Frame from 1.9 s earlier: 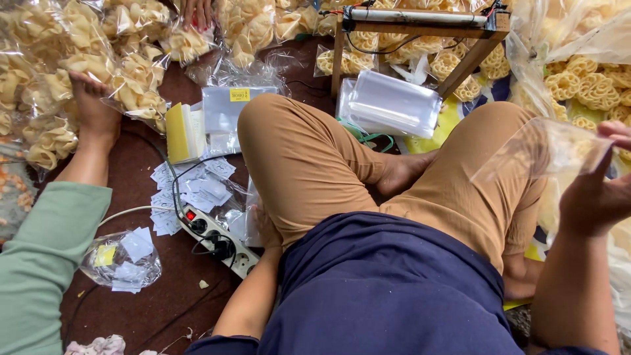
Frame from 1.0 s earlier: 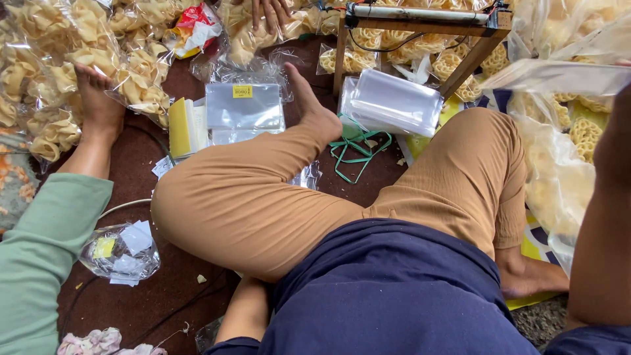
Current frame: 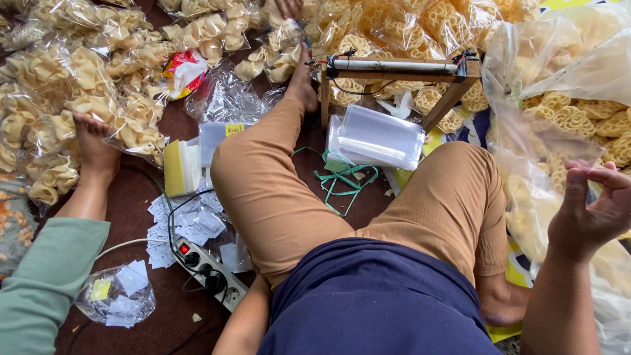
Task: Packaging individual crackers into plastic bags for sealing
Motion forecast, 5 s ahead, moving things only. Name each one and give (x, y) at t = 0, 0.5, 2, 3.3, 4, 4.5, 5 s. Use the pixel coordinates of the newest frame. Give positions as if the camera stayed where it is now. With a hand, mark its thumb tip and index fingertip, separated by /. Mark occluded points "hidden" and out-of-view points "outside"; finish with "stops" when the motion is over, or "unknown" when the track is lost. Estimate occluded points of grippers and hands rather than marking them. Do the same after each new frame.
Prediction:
small clear plastic bag: (557, 148) (510, 148) (417, 181) (416, 162) (443, 161) (464, 164) (458, 158)
round lattice cracker: hidden hidden hidden (555, 193) (447, 162) (467, 163) (457, 160)
round lattice cracker: hidden hidden hidden (581, 144) (581, 144) (581, 144) (560, 163)
left hand: (95, 116)/(101, 122) (75, 114)/(95, 121) (320, 194)/(322, 183) (398, 144)/(404, 140) (433, 156)/(450, 147) (456, 184)/(460, 166) (462, 169)/(461, 159)
right hand: (578, 169)/(589, 177) (549, 146)/(559, 154) (432, 188)/(427, 191) (550, 193)/(568, 178) (447, 170)/(450, 148) (475, 169)/(483, 159) (549, 176)/(568, 151)

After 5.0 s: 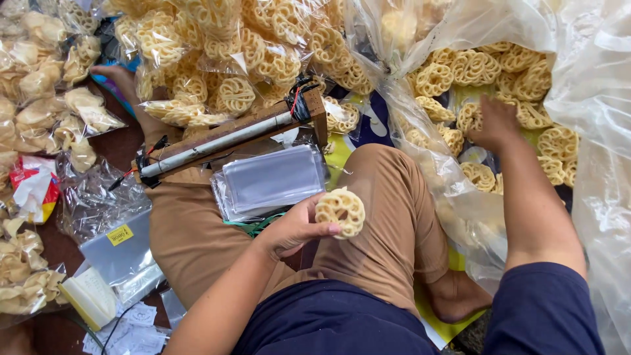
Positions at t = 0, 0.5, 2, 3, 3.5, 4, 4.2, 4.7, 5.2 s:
small clear plastic bag: (341, 210) (350, 198) (287, 272) (270, 240) (271, 225) (276, 200) (263, 187) (268, 183) (266, 182)
round lattice cracker: (340, 213) (343, 207) (282, 293) hidden hidden hidden (266, 210) (273, 204) (271, 203)
round lattice cracker: (472, 118) (362, 181) (280, 271) (248, 246) (251, 237) (260, 204) (244, 177) (249, 169) (247, 168)
left hand: (344, 231)/(348, 203) (354, 225)/(348, 191) (297, 269)/(295, 243) (239, 250)/(239, 199) (236, 235)/(229, 233) (246, 204)/(243, 202) (225, 167)/(229, 169) (229, 159)/(232, 162) (227, 160)/(230, 162)
right hand: (467, 133)/(479, 97) (375, 177)/(380, 168) (346, 210)/(339, 200) (301, 199)/(292, 193) (305, 202)/(314, 194) (301, 173)/(300, 175) (279, 139)/(285, 145) (280, 134)/(288, 135) (279, 134)/(288, 134)

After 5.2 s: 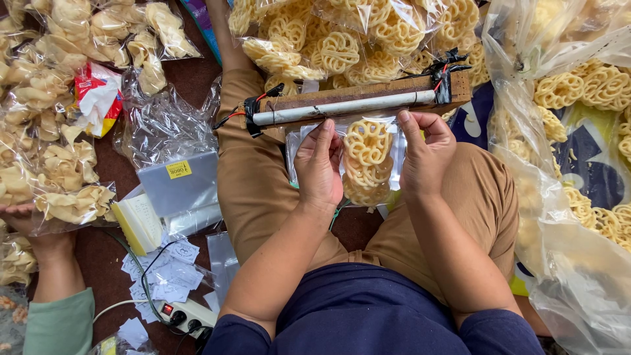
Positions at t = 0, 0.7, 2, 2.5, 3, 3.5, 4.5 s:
small clear plastic bag: (367, 160) (339, 226) hidden hidden hidden hidden hidden
small clear plastic bag: hidden hidden (348, 186) (356, 252) (376, 270) (359, 214) (420, 219)
round lattice cracker: (366, 183) (343, 249) hidden hidden hidden hidden hidden
round lattice cracker: (367, 142) (336, 208) hidden hidden hidden hidden hidden
left hand: (330, 125)/(331, 128) (293, 206)/(297, 204) (367, 232)/(360, 196) (334, 258)/(333, 256) (380, 257)/(375, 269) (334, 214)/(332, 204) (411, 225)/(420, 196)
right hand: (399, 111)/(407, 114) (382, 205)/(377, 195) (360, 189)/(357, 188) (397, 242)/(397, 233) (428, 245)/(427, 245) (581, 80)/(594, 57) (420, 227)/(424, 208)

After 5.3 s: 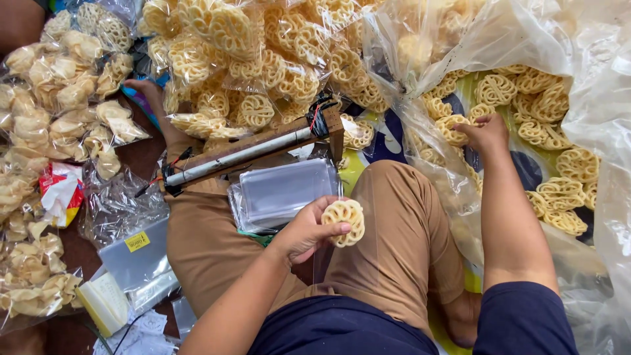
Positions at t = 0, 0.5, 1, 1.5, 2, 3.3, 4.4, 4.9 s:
small clear plastic bag: (340, 225) (359, 226) (350, 223) (344, 209) (305, 250) (271, 253) (282, 195) (282, 191)
round lattice cracker: (343, 222) (345, 229) (345, 243) hidden hidden hidden (284, 219) (285, 212)
round lattice cracker: (454, 129) (360, 233) (346, 211) (331, 206) hidden hidden hidden hidden
round lattice cracker: hidden hidden hidden (414, 132) (306, 247) (272, 251) (279, 180) (280, 179)
left hand: (348, 229)/(348, 202) (358, 251)/(356, 214) (358, 226)/(356, 200) (357, 230)/(347, 192) (328, 265)/(314, 230) (248, 256)/(249, 246) (245, 171)/(248, 173) (246, 170)/(247, 174)
right hand: (458, 124)/(477, 122) (376, 218)/(379, 202) (440, 145)/(446, 135) (431, 135)/(443, 132) (313, 247)/(322, 249) (303, 246)/(296, 240) (296, 147)/(303, 151) (298, 145)/(307, 147)

